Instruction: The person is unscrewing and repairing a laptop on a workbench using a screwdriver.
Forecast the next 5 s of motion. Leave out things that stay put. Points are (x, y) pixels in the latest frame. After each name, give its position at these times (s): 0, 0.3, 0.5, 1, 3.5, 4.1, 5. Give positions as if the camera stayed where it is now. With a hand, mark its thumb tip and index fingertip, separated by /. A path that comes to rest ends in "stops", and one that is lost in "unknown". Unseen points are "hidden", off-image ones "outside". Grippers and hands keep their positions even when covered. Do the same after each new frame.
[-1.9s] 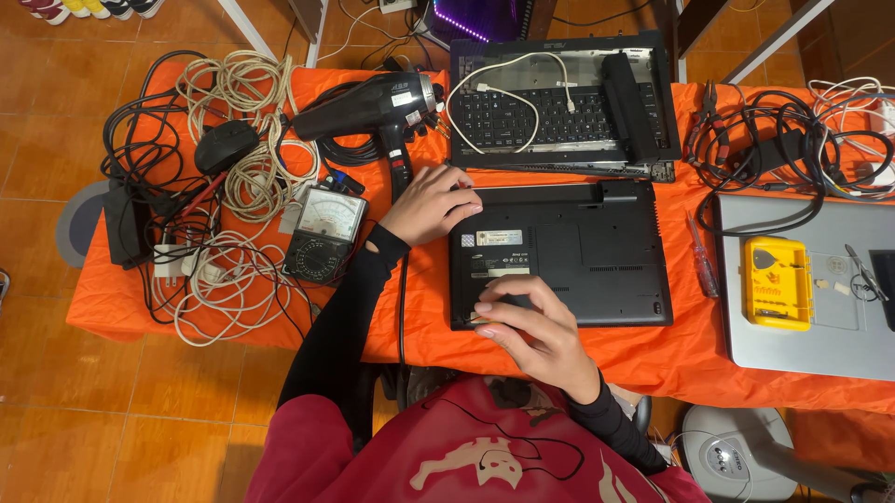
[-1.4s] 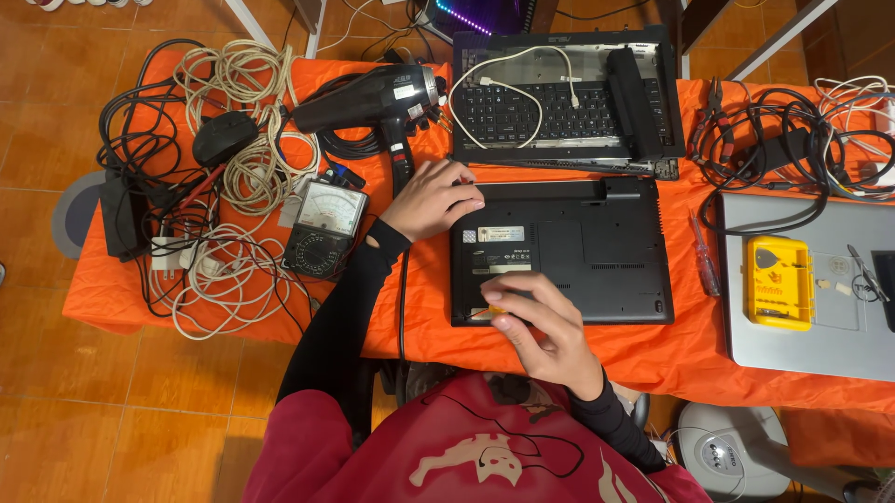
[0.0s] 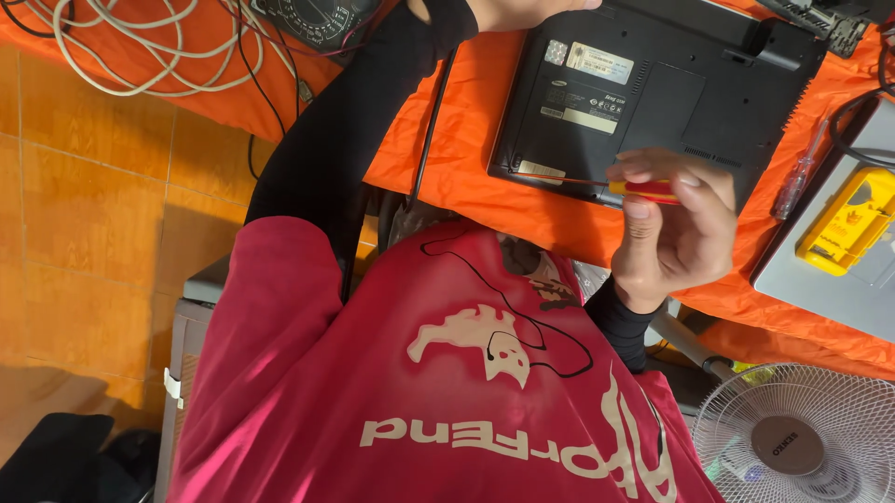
red and yellow screwdriver: (610, 187) (606, 192) (615, 194) (687, 209) hidden (804, 200) (763, 193)
right hand: (636, 195)/(687, 173) (625, 200)/(673, 183) (631, 205)/(678, 187) (709, 223)/(779, 210) unknown

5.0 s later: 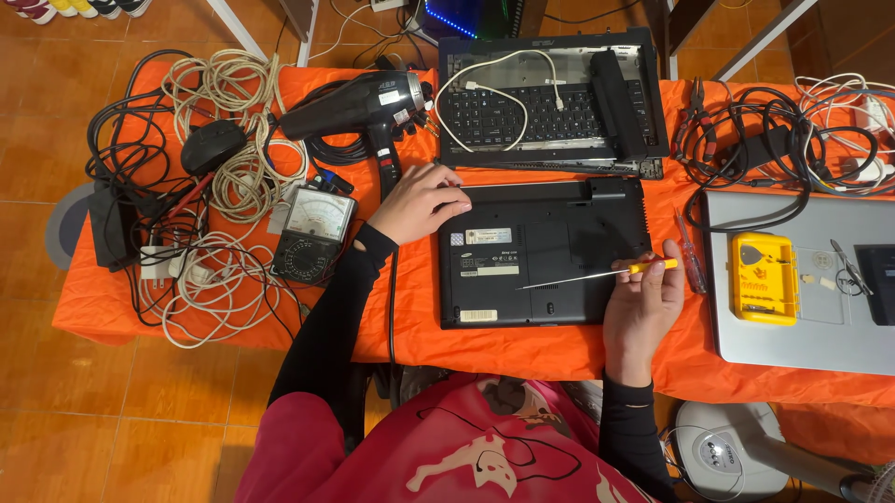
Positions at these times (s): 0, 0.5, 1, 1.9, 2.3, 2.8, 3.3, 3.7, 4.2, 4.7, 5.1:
red and yellow screwdriver: (620, 271) (619, 271) (618, 271) (619, 269) (619, 269) (644, 273) (657, 274) (685, 283) (673, 273) stops
left hand: (466, 209)/(464, 205) (466, 210)/(465, 206) (466, 209)/(463, 206) (465, 209)/(463, 205) (466, 208)/(465, 202) (468, 201)/(457, 181) (470, 203)/(453, 183) (491, 323)/(457, 243) (498, 322)/(445, 261) stops
right hand: (660, 264)/(668, 242) (660, 264)/(665, 245) (661, 264)/(666, 246) (662, 264)/(667, 246) (662, 264)/(670, 245) (688, 271)/(697, 250) (701, 275)/(713, 256) (732, 287)/(744, 275) (718, 273)/(727, 257) (713, 270)/(715, 254) (709, 274)/(709, 258)

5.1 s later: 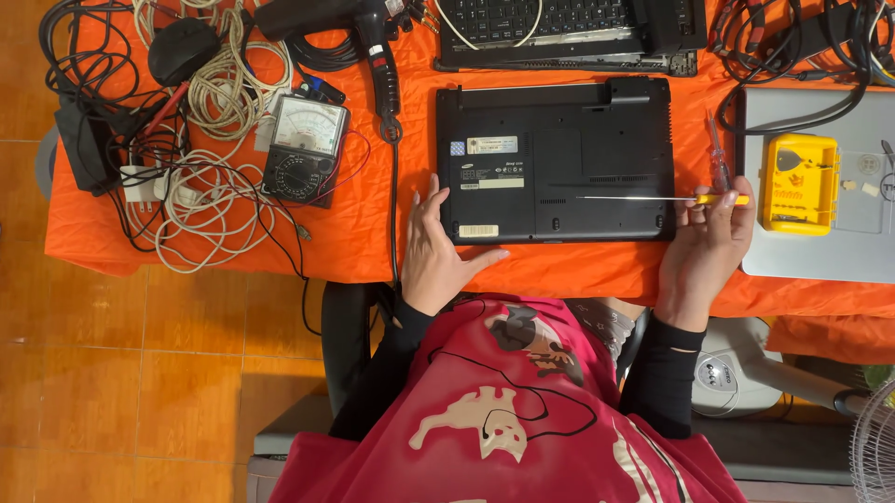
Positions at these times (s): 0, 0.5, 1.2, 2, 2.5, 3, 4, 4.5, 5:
red and yellow screwdriver: (685, 198) (686, 195) (626, 226) (533, 249) (540, 252) (544, 252) (557, 242) (569, 239) (572, 237)
left hand: (503, 252)/(441, 189) (499, 241)/(434, 185) (497, 239)/(436, 191) (494, 242)/(434, 206) stops
right hand: (734, 196)/(736, 178) (731, 194)/(735, 173) (651, 239)/(684, 207) (542, 266)/(539, 250) (553, 259)/(546, 247) (559, 248)/(561, 247) (551, 252)/(558, 240) (577, 239)/(584, 219) (581, 239)/(591, 217)

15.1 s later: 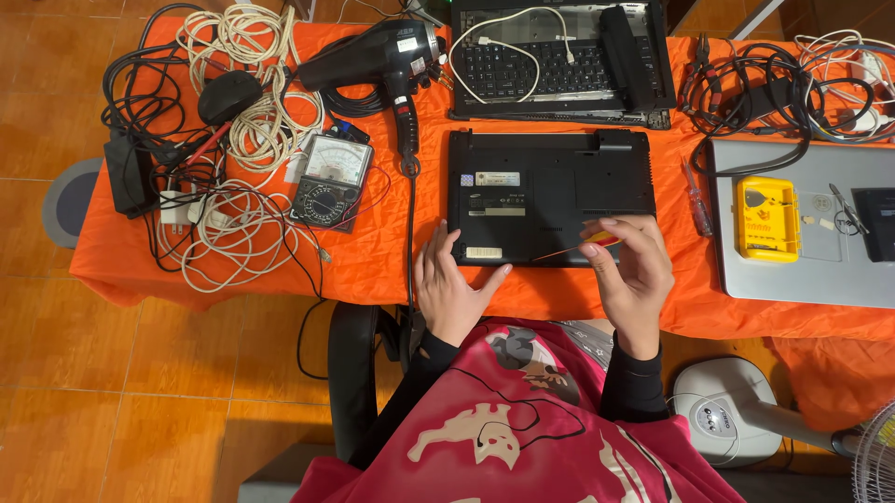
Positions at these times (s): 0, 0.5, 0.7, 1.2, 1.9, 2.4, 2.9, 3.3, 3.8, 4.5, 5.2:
red and yellow screwdriver: (580, 246) (583, 245) (583, 243) (584, 245) (583, 245) (584, 246) (583, 246) (585, 242) (586, 241) (581, 243) (600, 234)
right hand: (582, 248)/(603, 223) (589, 246)/(607, 215) (590, 246)/(607, 215) (590, 246)/(605, 225) (594, 245)/(610, 222) (590, 246)/(604, 228) (587, 247)/(605, 227) (591, 245)/(611, 212) (596, 242)/(615, 218) (591, 244)/(601, 218) (612, 236)/(616, 211)

